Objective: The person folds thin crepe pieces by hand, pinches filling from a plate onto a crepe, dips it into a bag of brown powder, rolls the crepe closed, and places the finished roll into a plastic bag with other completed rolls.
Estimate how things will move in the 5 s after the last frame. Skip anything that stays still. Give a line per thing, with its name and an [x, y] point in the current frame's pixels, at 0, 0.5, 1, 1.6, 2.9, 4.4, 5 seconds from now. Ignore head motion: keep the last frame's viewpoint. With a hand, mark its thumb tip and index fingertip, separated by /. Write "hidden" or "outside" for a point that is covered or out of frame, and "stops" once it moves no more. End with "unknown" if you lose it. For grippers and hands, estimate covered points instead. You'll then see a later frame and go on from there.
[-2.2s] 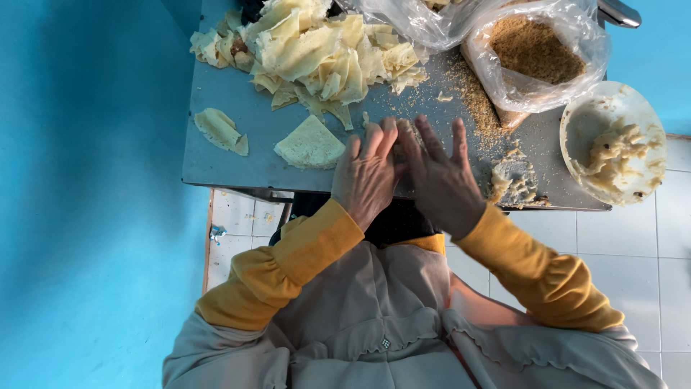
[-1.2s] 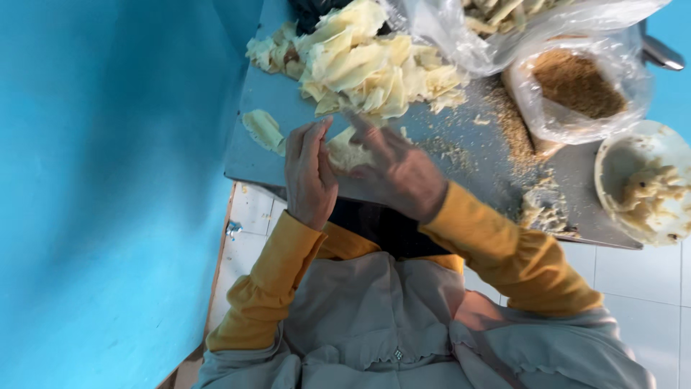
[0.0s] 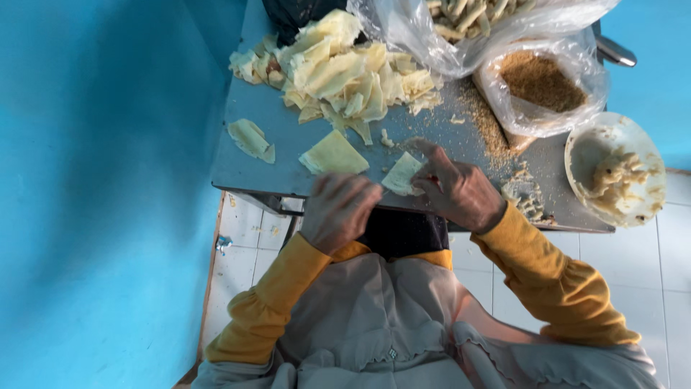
thin triangular crepe piece: [403, 174] [402, 171] [417, 173] [421, 177] [421, 177] [421, 177] [412, 184]
torn pale crepe scrap: hidden hidden [459, 86] [444, 166] [373, 122] stops
left hand: [373, 198]/[377, 188] [403, 212]/[412, 189] [402, 211]/[411, 188] [428, 167]/[423, 146] [401, 187]/[405, 177] [399, 214]/[400, 201] [397, 212]/[401, 199]
right hand: [418, 185]/[416, 144] [416, 194]/[414, 153] [474, 79]/[477, 41] [443, 149]/[429, 114] [544, 188]/[516, 169] [425, 199]/[412, 163] [434, 172]/[418, 168]

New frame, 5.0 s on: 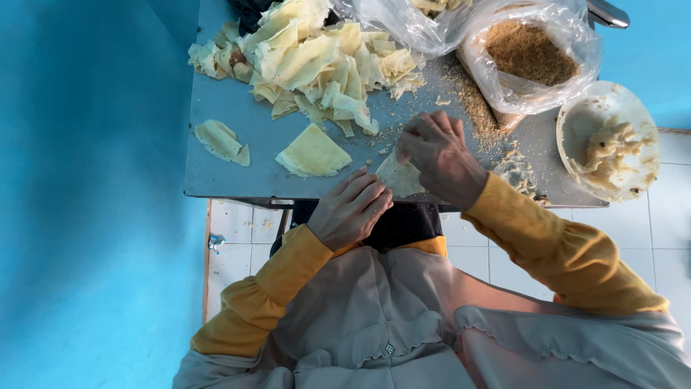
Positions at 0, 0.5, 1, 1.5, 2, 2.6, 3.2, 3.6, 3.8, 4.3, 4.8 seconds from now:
thin triangular crepe piece: [398, 176] [397, 177] [401, 176] [401, 176] [392, 177] [403, 176] [400, 172] [398, 163] stops
left hand: [386, 204]/[389, 191] [384, 205]/[387, 192] [384, 203]/[384, 194] [381, 183]/[372, 172] [377, 181]/[371, 176] [385, 180]/[384, 175] [384, 197]/[393, 180] [387, 180]/[391, 171] [388, 184]/[394, 173] [384, 164]/[387, 159] [381, 172]/[387, 163]
right hand: [421, 159]/[405, 156] [419, 179]/[394, 155] [525, 62]/[511, 48] [522, 63]/[536, 34] [396, 174]/[399, 164] [431, 176]/[432, 154] [415, 183]/[421, 145] [402, 182]/[401, 135] [406, 172]/[399, 126] [407, 168]/[398, 123] [408, 166]/[403, 131]

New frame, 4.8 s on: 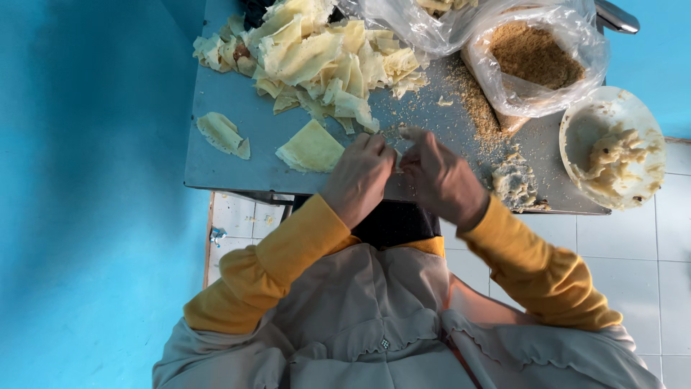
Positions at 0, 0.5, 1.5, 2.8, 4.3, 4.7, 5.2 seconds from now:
thin triangular crepe piece: hidden hidden hidden [392, 106] [368, 171] [366, 175] [371, 164]
left hand: [381, 171]/[387, 161] [384, 189]/[385, 168] [291, 152]/[290, 127] [345, 190]/[320, 145] [366, 190]/[373, 176] [352, 195]/[357, 190] [374, 182]/[363, 153]
right hand: [408, 165]/[404, 130] [414, 177]/[407, 151] [422, 74]/[414, 37] [410, 125]/[428, 80] [540, 193]/[500, 174] [541, 187]/[521, 176] [394, 167]/[398, 112]

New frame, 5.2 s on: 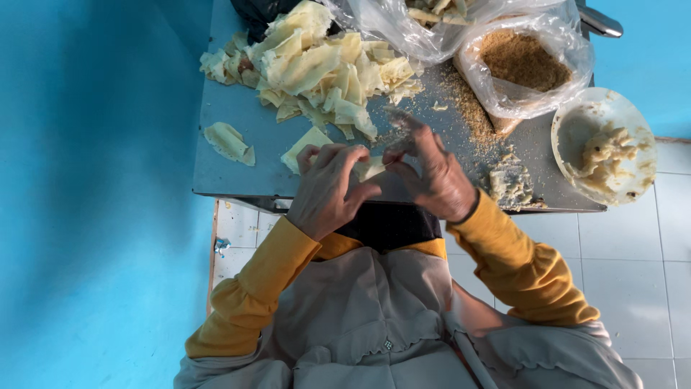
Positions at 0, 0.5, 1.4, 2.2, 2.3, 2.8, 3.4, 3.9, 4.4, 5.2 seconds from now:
thin triangular crepe piece: [370, 168] [400, 180] [398, 182] [401, 181] [401, 181] [401, 181] [399, 182] [401, 180] [396, 180] [395, 173]
left hand: [374, 184]/[363, 157] [382, 197]/[382, 188] [382, 206]/[384, 192] [378, 205]/[382, 188] [378, 205]/[382, 188] [376, 190]/[367, 179] [376, 186]/[370, 184] [381, 195]/[390, 178] [382, 203]/[388, 186] [381, 184]/[384, 175]
right hand: [393, 170]/[394, 116] [440, 176]/[414, 151] [411, 171]/[396, 163] [512, 64]/[498, 59] [500, 65]/[499, 53] [481, 102]/[489, 97] [423, 185]/[422, 174] [426, 180]/[428, 146] [408, 206]/[404, 183] [405, 174]/[408, 134]

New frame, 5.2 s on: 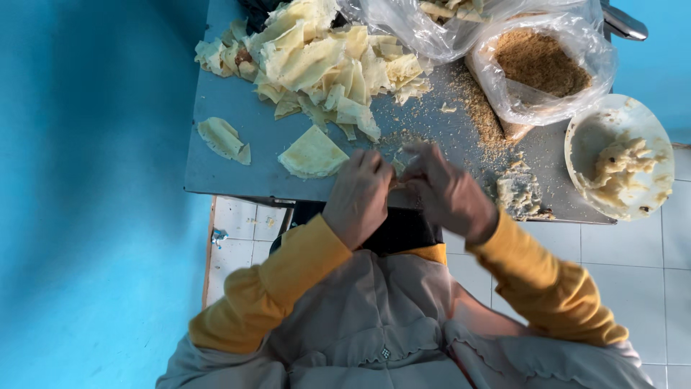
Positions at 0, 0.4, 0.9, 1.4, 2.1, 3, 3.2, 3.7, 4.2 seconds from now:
thin triangular crepe piece: [397, 176] [398, 174] [396, 172] [391, 159] hidden hidden hidden hidden hidden
thin triangular crepe piece: hidden hidden hidden hidden hidden [358, 134] [425, 116] [402, 182] [402, 182]
left hand: [382, 187]/[386, 178] [383, 193]/[389, 180] [385, 193]/[389, 176] [359, 173]/[346, 129] [286, 155]/[282, 127] [318, 178]/[318, 158] [317, 177]/[316, 157] [378, 210]/[381, 189] [374, 210]/[380, 190]
right hand: [409, 179]/[414, 138] [412, 189]/[411, 165] [415, 192]/[406, 156] [412, 177]/[401, 133] [326, 164]/[316, 126] [371, 123]/[375, 97] [435, 117]/[443, 88] [531, 199]/[507, 180] [530, 215]/[515, 199]

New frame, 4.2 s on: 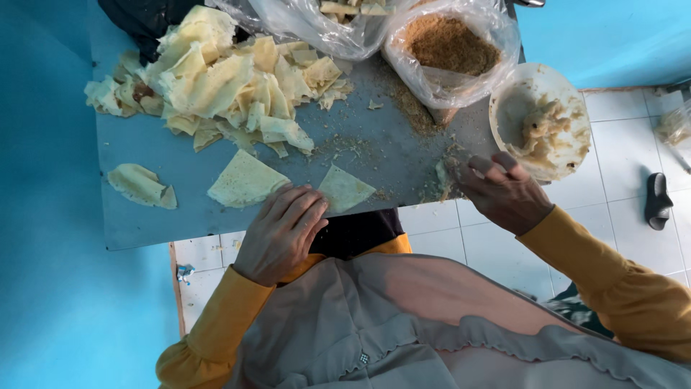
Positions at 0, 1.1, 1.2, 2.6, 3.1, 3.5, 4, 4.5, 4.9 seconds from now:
left hand: [324, 222]/[324, 202] [324, 223]/[329, 201] [324, 224]/[330, 201] [322, 223]/[329, 200] [320, 224]/[328, 200] [322, 222]/[329, 200] [322, 222]/[324, 205] [322, 207]/[310, 197] [321, 204]/[313, 200]
right hand: [475, 191]/[459, 180] [361, 185]/[330, 169] [364, 186]/[336, 164] [364, 198]/[332, 175] [369, 202]/[343, 181] [464, 136]/[432, 132] [442, 63]/[440, 25] [399, 124]/[404, 101] [355, 203]/[338, 191]

